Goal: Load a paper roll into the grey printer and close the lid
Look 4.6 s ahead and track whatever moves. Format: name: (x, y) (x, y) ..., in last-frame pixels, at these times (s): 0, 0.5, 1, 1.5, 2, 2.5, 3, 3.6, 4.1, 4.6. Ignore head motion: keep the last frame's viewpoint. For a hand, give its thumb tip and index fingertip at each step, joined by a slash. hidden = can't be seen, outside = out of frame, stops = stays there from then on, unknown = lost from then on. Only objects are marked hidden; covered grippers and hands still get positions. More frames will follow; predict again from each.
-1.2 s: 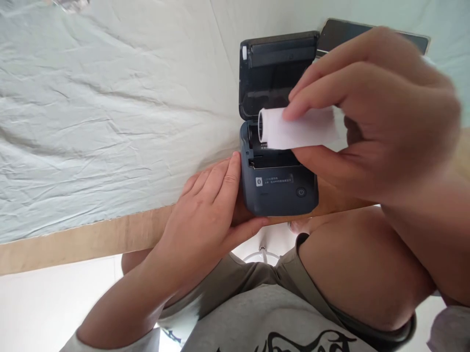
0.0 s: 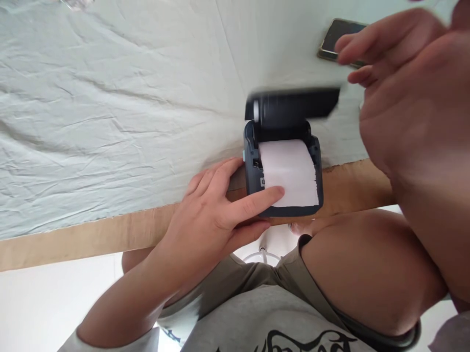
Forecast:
white paper roll with wide black core: (286, 164) (289, 183) (289, 183) (289, 183) (289, 183) (289, 183) (289, 183) (289, 183) (289, 183) (283, 156)
left hand: (261, 214)/(278, 191) (266, 215)/(271, 175) (255, 206)/(262, 165) (271, 213)/(251, 149) (272, 217)/(251, 153) (276, 221)/(254, 147) (286, 214)/(266, 155) (268, 212)/(247, 145) (267, 212)/(250, 147) (279, 219)/(254, 146)
right hand: (360, 69)/(347, 37) (280, 150)/(271, 125) (274, 162)/(261, 126) (287, 152)/(276, 121) (286, 153)/(275, 123) (308, 216)/(278, 116) (308, 218)/(278, 117) (318, 162)/(289, 114) (330, 94)/(318, 89) (285, 132)/(293, 140)

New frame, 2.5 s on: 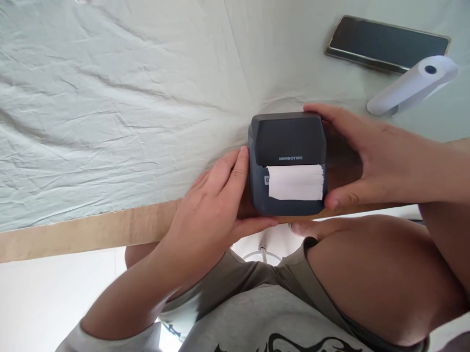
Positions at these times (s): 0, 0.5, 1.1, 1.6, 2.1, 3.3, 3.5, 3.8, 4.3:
white paper roll with wide black core: (295, 182) (295, 182) (295, 182) (295, 182) (288, 154) (364, 109) (329, 134) (341, 134) (358, 116)
left hand: (279, 220)/(258, 144) (290, 212)/(270, 152) (270, 210)/(251, 143) (269, 210)/(254, 144) (282, 217)/(259, 143) (272, 211)/(250, 146) (268, 211)/(247, 148) (275, 213)/(253, 146) (279, 213)/(255, 145)
right hand: (311, 215)/(284, 114) (312, 217)/(283, 115) (324, 161)/(294, 112) (340, 91)/(326, 86) (291, 130)/(299, 137) (349, 120)/(340, 88) (330, 132)/(317, 110) (341, 134)/(321, 101) (324, 127)/(333, 104)

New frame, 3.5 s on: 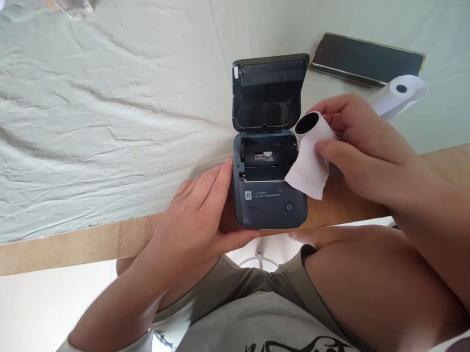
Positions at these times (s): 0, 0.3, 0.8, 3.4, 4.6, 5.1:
white paper roll with wide black core: (313, 149) (323, 149) (335, 135) hidden (322, 120) (322, 120)
white paper roll with narrow core: (394, 98) (394, 98) (394, 98) (296, 137) (268, 167) (272, 173)
left hand: (256, 223)/(235, 161) (262, 225)/(240, 160) (264, 227)/(241, 160) (261, 229)/(242, 153) (262, 232)/(245, 153) (256, 227)/(266, 185)
right hand: (314, 146)/(301, 125) (324, 148)/(305, 116) (306, 144)/(315, 121) (284, 149)/(258, 115) (284, 167)/(290, 183) (276, 191)/(280, 168)

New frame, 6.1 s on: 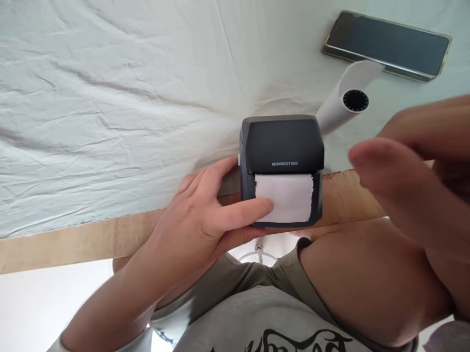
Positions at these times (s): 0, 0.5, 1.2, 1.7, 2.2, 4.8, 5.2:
white paper roll with narrow core: (284, 197) (432, 94) stops
left hand: (257, 220)/(270, 204) (267, 225)/(261, 162) (258, 216)/(261, 164) (280, 225)/(263, 136) (281, 232)/(237, 134) (263, 219)/(249, 144) (262, 222)/(253, 146)
right hand: (349, 149)/(406, 171) (341, 150)/(358, 181) (276, 173)/(357, 196) (304, 145)/(347, 186) (281, 176)/(331, 198) unknown

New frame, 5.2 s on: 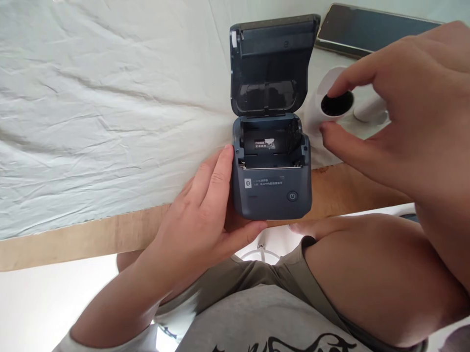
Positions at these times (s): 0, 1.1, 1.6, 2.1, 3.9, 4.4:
white paper roll with wide black core: (328, 106) (323, 126) (324, 123) hidden (275, 166) (278, 187)
left hand: (257, 216)/(243, 141) (263, 219)/(242, 141) (265, 216)/(244, 140) (268, 216)/(244, 139) (253, 216)/(270, 203) (258, 216)/(265, 166)
right hand: (321, 116)/(326, 100) (312, 150)/(299, 122) (316, 143)/(307, 103) unknown

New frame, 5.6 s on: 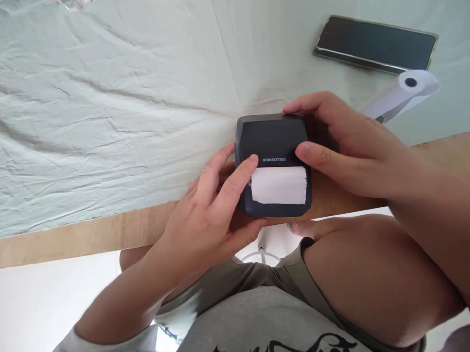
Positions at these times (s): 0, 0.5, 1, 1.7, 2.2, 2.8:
left hand: (257, 213)/(260, 158) (258, 216)/(262, 160) (259, 214)/(259, 160) (271, 215)/(253, 140) (280, 219)/(254, 131) (257, 208)/(243, 153)

